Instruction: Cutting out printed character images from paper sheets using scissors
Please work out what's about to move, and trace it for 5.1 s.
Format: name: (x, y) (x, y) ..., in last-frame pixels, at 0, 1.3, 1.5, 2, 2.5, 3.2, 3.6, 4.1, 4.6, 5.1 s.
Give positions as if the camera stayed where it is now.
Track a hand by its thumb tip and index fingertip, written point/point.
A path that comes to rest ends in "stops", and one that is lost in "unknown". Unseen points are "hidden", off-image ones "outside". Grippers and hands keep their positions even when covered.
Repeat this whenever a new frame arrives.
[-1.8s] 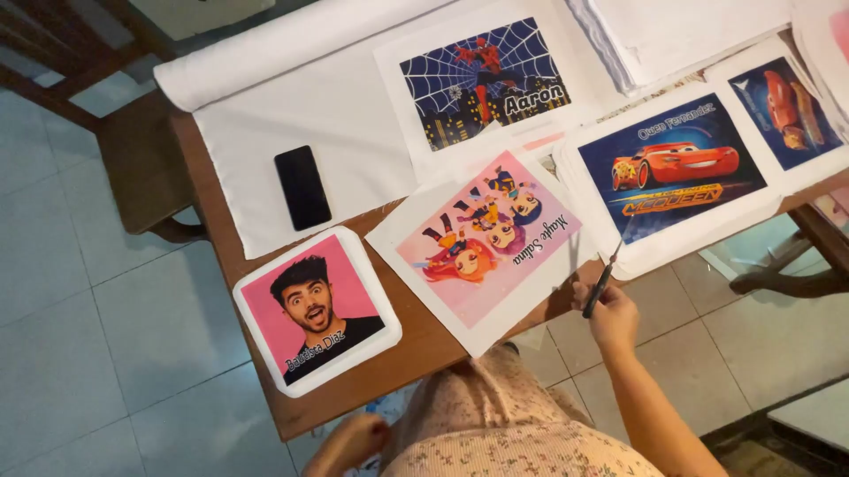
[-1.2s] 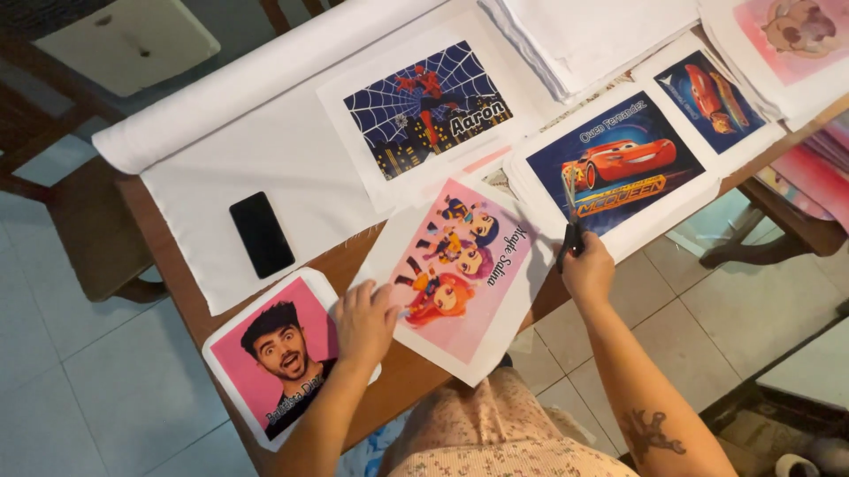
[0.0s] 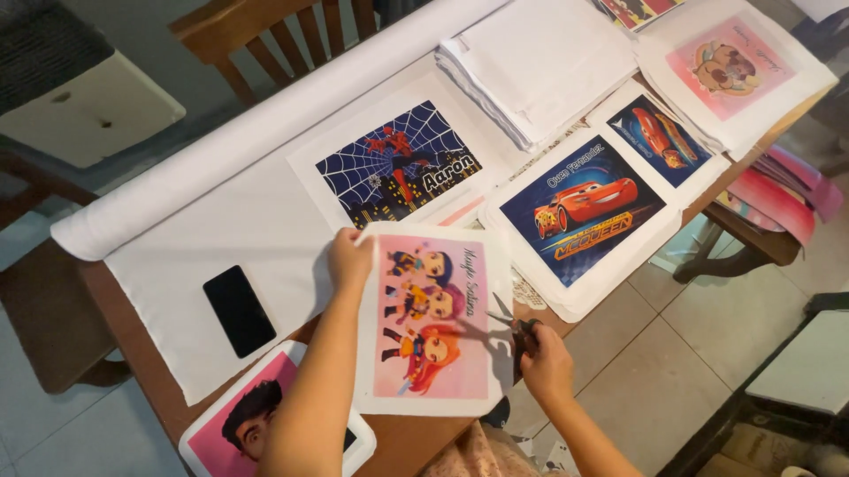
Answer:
black-handled scissors: (515, 326) (527, 434) (509, 451) (468, 445) (464, 443) (466, 447) (464, 442) (461, 437) (456, 433) (451, 431)
pink Mayte Salina cartoon girls sheet: (431, 319) (427, 296) (426, 298) (426, 294) (424, 294) (426, 294) (428, 295) stops
left hand: (368, 239)/(363, 238) (408, 406)/(399, 393) (411, 403)/(401, 397) (428, 407)/(430, 411) (428, 406)/(422, 406) (434, 407)/(429, 407) (436, 408)/(433, 408) (437, 413)/(434, 412) (440, 419)/(438, 416) (440, 422)/(439, 420)
right hand: (531, 354)/(530, 334) (527, 460)/(548, 472) outside (465, 472)/outside (460, 473)/outside (462, 476)/outside (460, 476)/outside (457, 475)/outside (454, 471)/(481, 476) (447, 466)/(474, 471)

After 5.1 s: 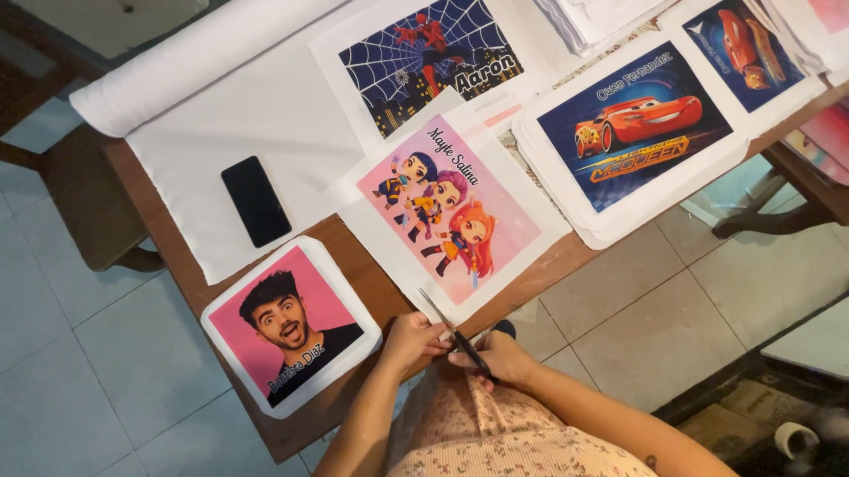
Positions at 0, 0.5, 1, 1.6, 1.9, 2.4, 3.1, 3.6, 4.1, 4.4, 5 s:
black-handled scissors: (456, 334) (450, 329) (443, 322) (435, 316) (434, 316) (428, 310) (416, 297) (412, 293) (406, 287) (396, 281) (388, 272)
pink Mayte Salina cartoon girls sheet: (448, 209) (447, 211) (444, 213) (441, 218) (441, 219) (440, 221) (437, 218) stops
left hand: (447, 326)/(445, 326) (447, 329)/(445, 330) (440, 330)/(443, 335) (433, 337)/(441, 342) (439, 336)/(443, 333) (433, 341)/(436, 342) (440, 337)/(440, 341) (443, 339)/(443, 341) (443, 334)/(435, 337) (442, 341)/(433, 340) (442, 339)/(441, 340)
right hand: (448, 364)/(474, 372) (438, 359)/(467, 368) (432, 346)/(444, 358) (423, 340)/(450, 354) (427, 347)/(447, 354) (432, 340)/(439, 353) (419, 329)/(432, 337) (404, 315)/(429, 324) (396, 310)/(422, 320) (387, 303)/(414, 314) (377, 293)/(409, 307)

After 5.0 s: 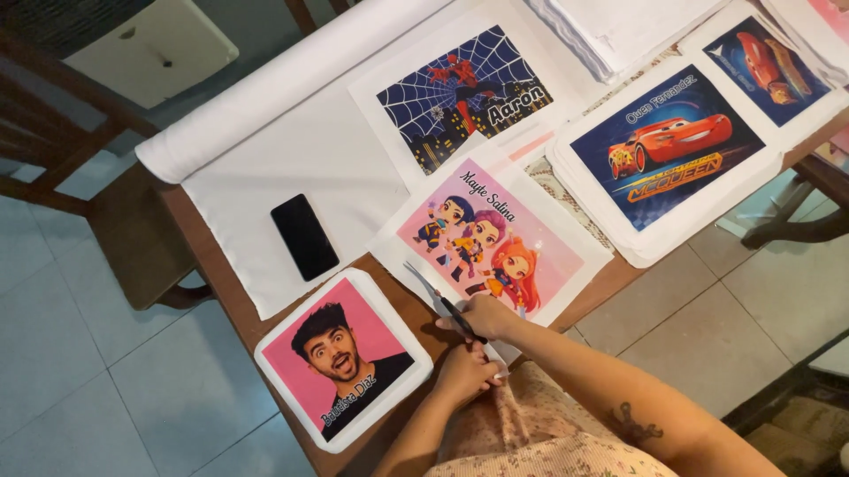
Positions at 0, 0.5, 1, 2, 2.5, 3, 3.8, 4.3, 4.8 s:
black-handled scissors: (443, 301) (435, 296) (426, 290) (411, 279) (401, 272) (391, 263) (459, 347) (624, 248) (595, 219)
white trimmed strip: hidden hidden hidden hidden hidden (437, 311) (425, 316) (572, 294) (733, 137)
left hand: (500, 366)/(499, 367) (502, 365)/(497, 370) (502, 367)/(498, 377) (501, 367)/(497, 377) (503, 369)/(499, 374) (505, 370)/(498, 378) (479, 395)/(467, 402) (526, 344)/(522, 329) (502, 344)/(492, 322)
right hand: (434, 322)/(467, 335) (425, 317)/(460, 332) (418, 312)/(452, 326) (402, 301)/(433, 311) (391, 293)/(428, 308) (382, 283)/(418, 298) (465, 390)/(466, 371) (612, 264)/(612, 258) (604, 235)/(594, 218)

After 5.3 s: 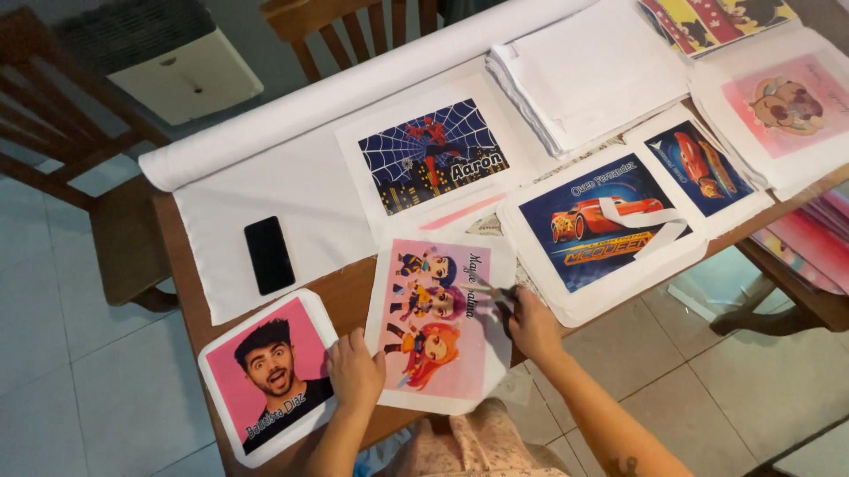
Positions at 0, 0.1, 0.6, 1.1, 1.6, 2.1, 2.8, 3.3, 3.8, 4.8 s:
black-handled scissors: (499, 294) (487, 270) (478, 234) (537, 340) (513, 273) (481, 237) (530, 324) (542, 436) (523, 433) (490, 420)
pink Mayte Salina cartoon girls sheet: (434, 321) (434, 320) (441, 323) (437, 298) (426, 283) (424, 283) (442, 279) (446, 282) stops
left hand: (381, 353)/(361, 332) (380, 351)/(365, 341) (381, 372)/(376, 347) (375, 246)/(388, 236) (455, 345)/(450, 311) (376, 323)/(358, 301) (386, 307)/(357, 283) (436, 370)/(429, 361) (453, 377)/(451, 372) (454, 387)/(451, 390)
right hand: (513, 316)/(514, 296) (508, 293)/(506, 267) (509, 249)/(511, 246) (541, 367)/(537, 367) (529, 305)/(529, 284) (504, 256)/(511, 250) (511, 343)/(524, 339) (532, 455)/(548, 464) (520, 454)/(548, 473) (483, 449)/(510, 455)

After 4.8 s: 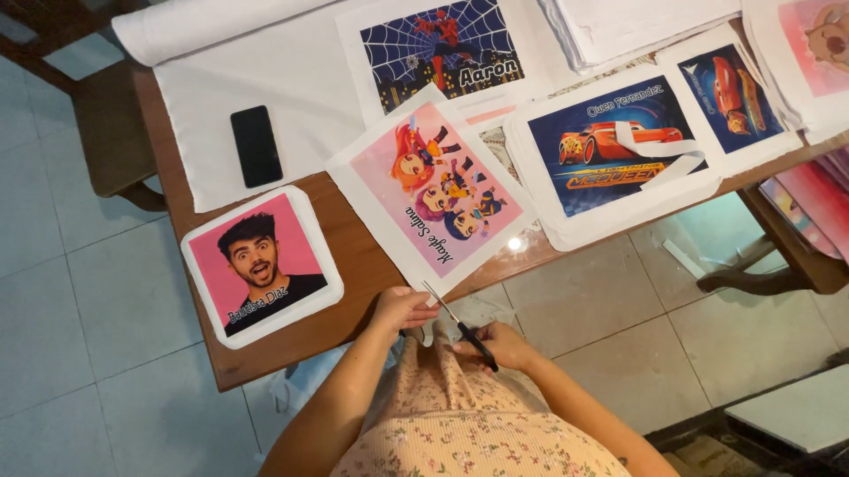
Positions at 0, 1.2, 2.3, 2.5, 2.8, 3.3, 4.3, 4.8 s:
black-handled scissors: (462, 327) (460, 325) (447, 312) (447, 313) (440, 308) (438, 306) (426, 293) (418, 285)
left hand: (431, 295)/(428, 299) (435, 297)/(430, 303) (440, 305)/(436, 306) (437, 307)/(437, 307) (434, 310)/(433, 310) (435, 316)/(435, 316) (430, 315)/(434, 319) (428, 320)/(428, 316)
right hand: (451, 352)/(477, 360) (453, 353)/(475, 359) (438, 339)/(463, 346) (438, 338)/(460, 346) (431, 332)/(456, 340) (440, 328)/(451, 338) (431, 317)/(438, 328) (422, 308)/(429, 323)

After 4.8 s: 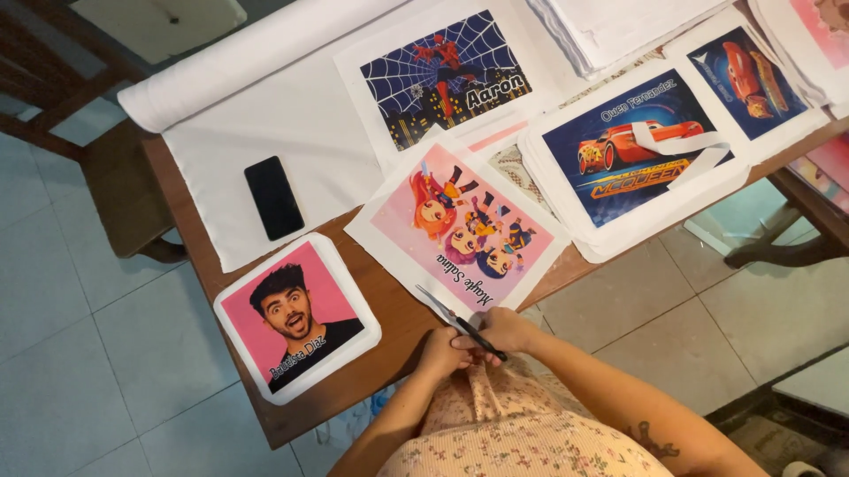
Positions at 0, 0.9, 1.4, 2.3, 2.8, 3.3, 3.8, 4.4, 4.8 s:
black-handled scissors: (460, 322) (445, 312) (438, 306) (426, 299) (419, 296) (411, 290) (400, 283) (385, 273) (379, 267)
left hand: (470, 349)/(469, 344) (480, 346)/(480, 348) (478, 348)/(475, 350) (477, 351)/(470, 346) (477, 349)/(471, 345) (480, 346)/(474, 350) (476, 349)/(473, 353) (483, 351)/(480, 355) (481, 350)/(482, 354)
right hand: (469, 345)/(477, 359) (444, 332)/(464, 342) (429, 331)/(455, 339) (416, 326)/(444, 331) (410, 320)/(438, 323) (415, 318)/(427, 328) (400, 309)/(419, 316) (375, 297)/(407, 304) (368, 292)/(399, 301)

